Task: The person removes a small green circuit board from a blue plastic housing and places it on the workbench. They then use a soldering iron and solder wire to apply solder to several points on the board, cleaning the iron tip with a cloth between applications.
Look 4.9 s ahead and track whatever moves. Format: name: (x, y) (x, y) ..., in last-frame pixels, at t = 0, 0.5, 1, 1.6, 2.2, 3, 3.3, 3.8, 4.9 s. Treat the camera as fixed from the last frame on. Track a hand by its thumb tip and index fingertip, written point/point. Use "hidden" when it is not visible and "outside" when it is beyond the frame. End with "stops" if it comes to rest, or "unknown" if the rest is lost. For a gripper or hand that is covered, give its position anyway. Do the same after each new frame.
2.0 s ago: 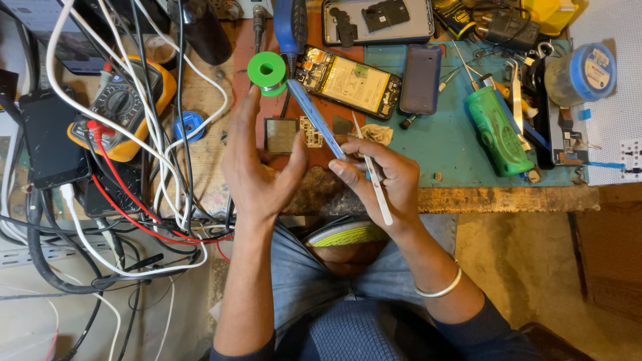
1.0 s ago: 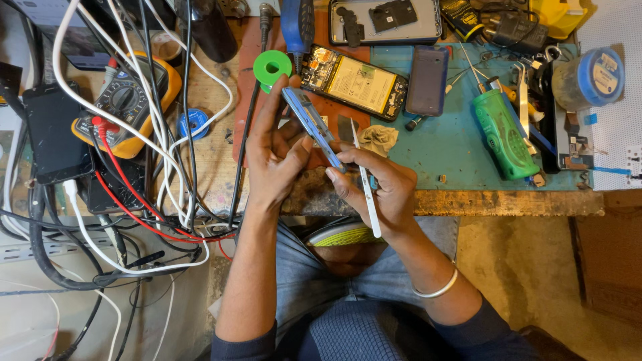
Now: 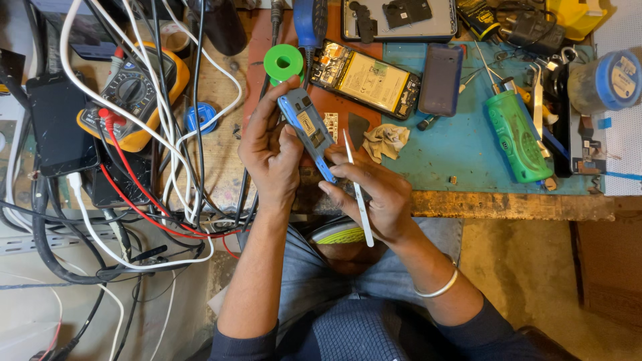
blue plastic phone housing: (308, 130) (312, 132) (324, 130) (334, 124) (336, 120) (338, 119) (330, 118) (314, 124) (313, 131)
metal tweezers: (359, 193) (364, 177) (356, 169) (366, 165) (369, 163) (371, 161) (394, 164) (371, 177) (370, 173)
left hand: (290, 126)/(281, 89) (289, 120)/(281, 92) (304, 126)/(304, 96) (338, 147)/(310, 82) (305, 128)/(302, 96) (328, 135)/(324, 101) (313, 127)/(319, 103) (320, 140)/(298, 95) (327, 141)/(285, 95)
right hand: (323, 187)/(336, 167) (326, 184)/(342, 145) (326, 165)/(336, 128) (343, 157)/(347, 126) (348, 149)/(349, 125) (337, 164)/(359, 120) (365, 140)/(373, 106) (334, 170)/(343, 149) (344, 161)/(349, 145)

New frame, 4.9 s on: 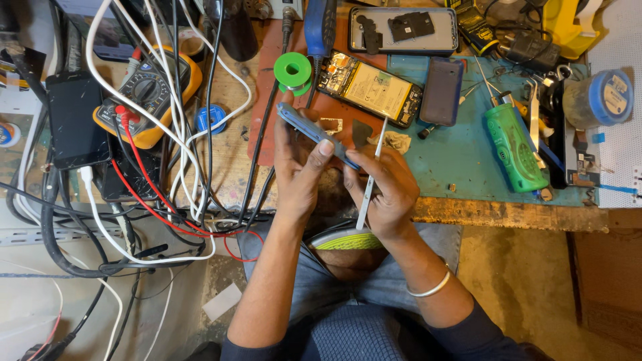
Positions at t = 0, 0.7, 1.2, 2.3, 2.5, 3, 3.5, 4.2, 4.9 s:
blue plastic phone housing: (317, 135) (320, 136) (333, 137) (331, 129) (328, 127) (296, 130) (312, 132) (335, 123) (343, 73)
small green circuit board: hidden hidden (342, 162) (346, 163) (353, 162) (412, 146) (401, 149) (401, 151) (436, 146)
metal tweezers: (371, 178) (368, 178) (397, 175) (409, 178) (410, 177) (452, 174) (444, 174) (445, 175) (468, 180)
left hand: (330, 146)/(291, 100) (319, 158)/(321, 117) (336, 149)/(327, 124) (336, 158)/(335, 146) (323, 152)/(332, 143) (277, 149)/(290, 116) (331, 154)/(294, 113) (345, 149)/(315, 96) (368, 98)/(330, 45)
right hand: (346, 166)/(352, 150) (323, 185)/(346, 167) (358, 166)/(386, 164) (366, 167)/(397, 171) (361, 166)/(399, 177) (417, 151)/(445, 167) (409, 153)/(437, 169) (408, 154)/(438, 170) (442, 152)/(464, 175)

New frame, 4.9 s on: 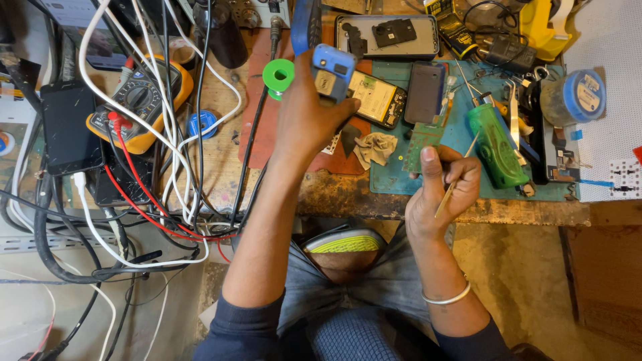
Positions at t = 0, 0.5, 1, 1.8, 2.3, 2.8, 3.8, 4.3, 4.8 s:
blue plastic phone housing: (331, 78) (432, 85) (420, 92) stops
white keypad membrane: (331, 143) (331, 143) (331, 143) (381, 105) (414, 81) stops
left hand: (357, 102)/(318, 52) (444, 104)/(424, 44) (334, 151)/(314, 130) (350, 122)/(341, 122) (412, 101)/(394, 70) (58, 63)/(13, 29) (85, 12)/outside (106, 55)/(54, 27) (70, 25)/(58, 14)
right hand: (429, 152)/(451, 174) (441, 158)/(461, 181) (433, 164)/(453, 183) (438, 159)/(458, 179) (441, 159)/(460, 180) (437, 157)/(458, 179) (431, 149)/(452, 169) stops

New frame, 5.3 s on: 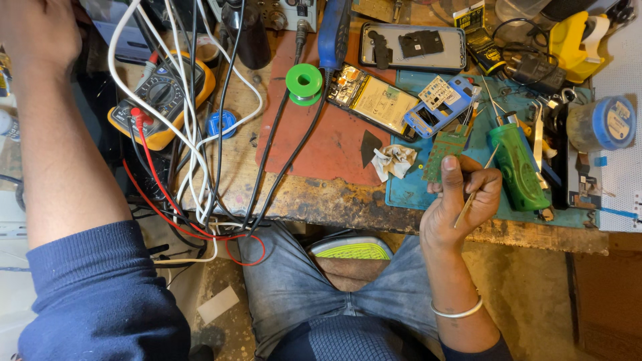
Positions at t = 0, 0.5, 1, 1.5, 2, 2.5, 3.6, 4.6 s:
small green circuit board: (443, 156) (442, 156) (371, 163) (372, 163) (373, 163) (372, 161) (374, 161) (381, 171)
metal tweezers: (475, 190) (473, 188) (416, 189) (417, 186) (417, 186) (417, 185) (418, 184) (429, 191)
left hand: outside/(81, 3) (117, 31)/(88, 13) (89, 4)/outside (108, 25)/(92, 3) (108, 15)/(91, 3) outside (111, 26)/(94, 6) (360, 173)/(357, 154)
right hand: (452, 163)/(470, 184) (449, 162)/(468, 184) (375, 176)/(405, 193) (376, 174)/(407, 191) (377, 174)/(407, 190) (378, 172)/(406, 189) (378, 172)/(406, 188) (393, 179)/(420, 192)

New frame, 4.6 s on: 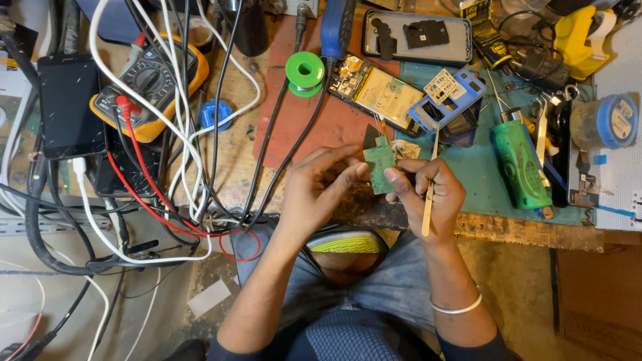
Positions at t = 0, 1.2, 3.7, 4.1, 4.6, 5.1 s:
small green circuit board: (381, 166) (359, 158) (339, 147) (321, 154) stops
metal tweezers: (430, 188) (441, 188) (450, 165) stops
black soldering iron: hidden hidden (566, 33) (446, 274) (442, 239) (534, 277)
left hand: (360, 169)/(357, 149) (342, 157)/(341, 156) (342, 154)/(330, 125) (326, 169)/(312, 142) (323, 311)/(319, 302) (353, 251)/(333, 247)
right hand: (393, 174)/(419, 188) (419, 180)/(425, 180) (528, 58)/outside (443, 280)/(459, 257) (468, 274)/(462, 245) (535, 290)/(550, 255)

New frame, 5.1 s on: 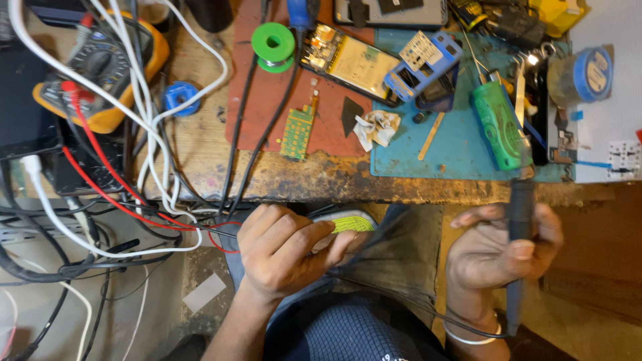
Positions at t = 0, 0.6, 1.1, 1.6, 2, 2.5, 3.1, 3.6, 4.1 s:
small green circuit board: (296, 133) (296, 133) (297, 130) (309, 133) (312, 138) (313, 143) (339, 154) (345, 157) (341, 161)
black soldering iron: (520, 236) (610, 338) (517, 328) (463, 311) (434, 237) (409, 169) (411, 169) (418, 182) (419, 178)
left hand: (342, 229)/(322, 226) (309, 153)/(274, 128) (320, 140)/(283, 116) (323, 142)/(297, 119) (322, 145)/(299, 119) (319, 157)/(301, 127) (356, 181)/(320, 170) (318, 174)/(346, 131) (313, 187)/(302, 154)
right hand: (521, 248)/(534, 214) (618, 334)/outside (505, 322)/(543, 315) (453, 303)/(477, 291) (422, 244)/(440, 195) (370, 151)/(372, 131) (380, 151)/(379, 132) (400, 154)/(388, 134) (404, 156)/(392, 126)

